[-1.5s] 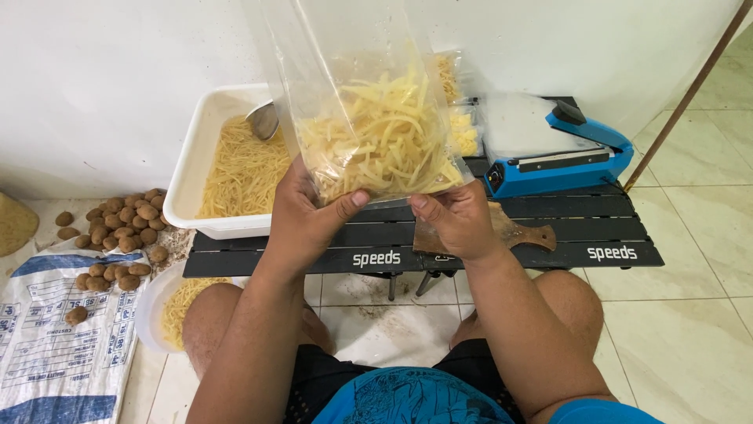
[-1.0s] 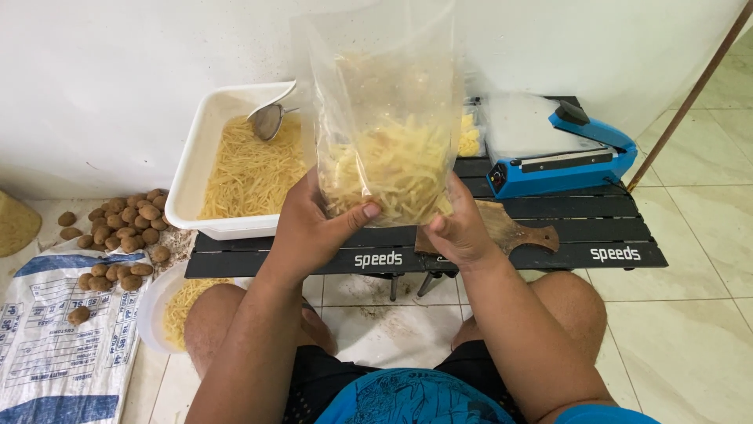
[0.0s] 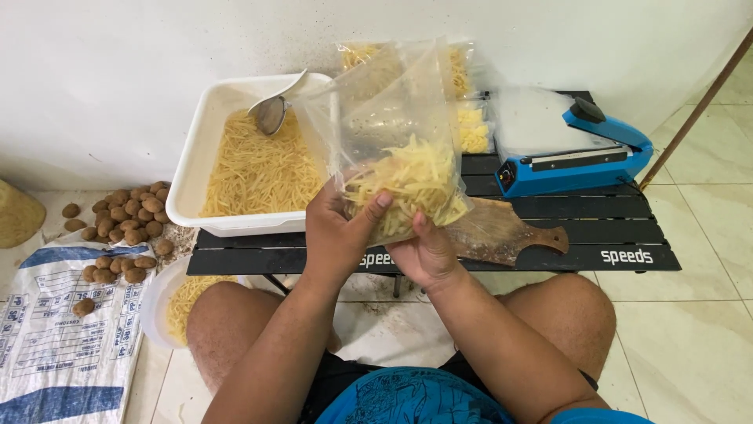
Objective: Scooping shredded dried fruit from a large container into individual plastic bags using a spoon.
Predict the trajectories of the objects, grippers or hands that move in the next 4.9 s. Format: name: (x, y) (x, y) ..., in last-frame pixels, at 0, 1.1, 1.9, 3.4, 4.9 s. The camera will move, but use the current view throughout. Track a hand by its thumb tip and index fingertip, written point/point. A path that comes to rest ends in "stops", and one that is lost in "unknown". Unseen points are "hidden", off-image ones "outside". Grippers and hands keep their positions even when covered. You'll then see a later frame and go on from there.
clear plastic bag of yellow shreds: (394, 165) (386, 168) (405, 164) (397, 158) (385, 146)
left hand: (389, 194)/(373, 173) (301, 171)/(312, 159) (357, 211)/(364, 210) (344, 188)/(355, 168) (347, 173)/(356, 162)
right hand: (419, 215)/(405, 174) (406, 196)/(412, 162) (414, 187)/(433, 155) (413, 172)/(427, 134) (394, 160)/(403, 123)

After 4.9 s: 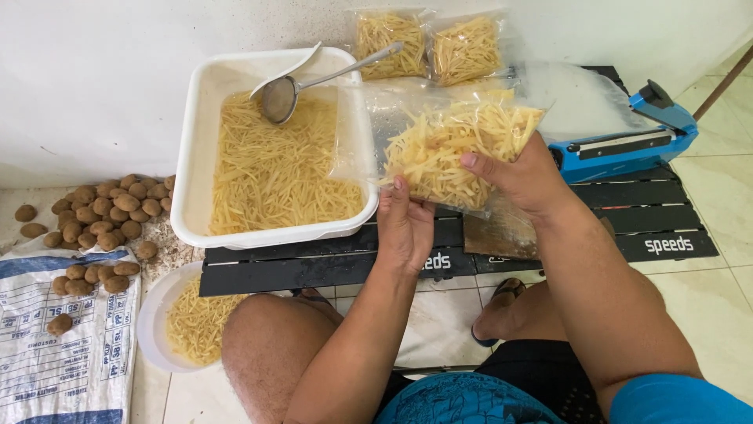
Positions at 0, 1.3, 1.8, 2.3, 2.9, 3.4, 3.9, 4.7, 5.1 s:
clear plastic bag of yellow shreds: (445, 144) (433, 132) stops
right hand: (464, 163)/(471, 117) (468, 145)/(463, 99) (467, 144)/(460, 100) (465, 145)/(459, 102) (462, 145)/(457, 105) (462, 145)/(454, 107) (460, 145)/(452, 109) (457, 146)/(451, 110) (463, 146)/(454, 107)

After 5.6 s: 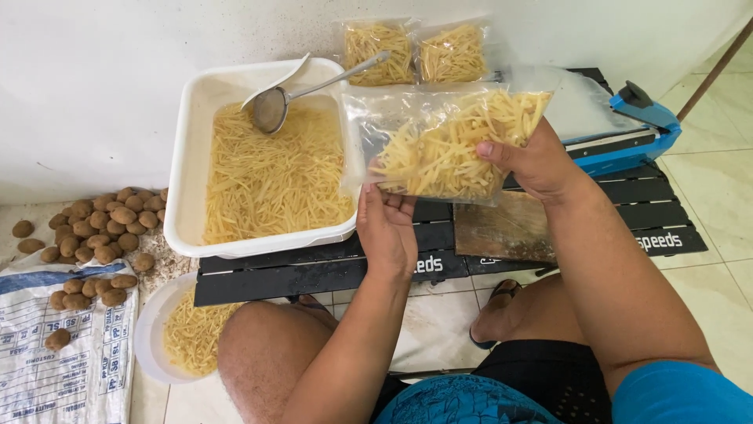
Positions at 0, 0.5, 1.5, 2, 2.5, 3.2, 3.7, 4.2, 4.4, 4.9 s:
clear plastic bag of yellow shreds: (445, 141) (440, 135) (427, 131) (436, 209) (436, 213) (433, 219) (422, 223) (419, 218) stops
left hand: (367, 184)/(375, 164) (347, 181)/(359, 168) (348, 178)/(357, 159) (442, 190)/(437, 183) (396, 208)/(397, 199) (367, 224)/(372, 219) (361, 224)/(364, 219) (370, 230)/(368, 222) (361, 223)/(363, 218) (391, 256)/(377, 242)
right hand: (483, 153)/(483, 110) (475, 146)/(478, 100) (463, 135)/(463, 104) (450, 214)/(453, 183) (474, 194)/(460, 190) (486, 185)/(480, 189) (473, 194)/(468, 198) (458, 199)/(451, 201) (468, 197)/(460, 199) (467, 195)/(457, 199)

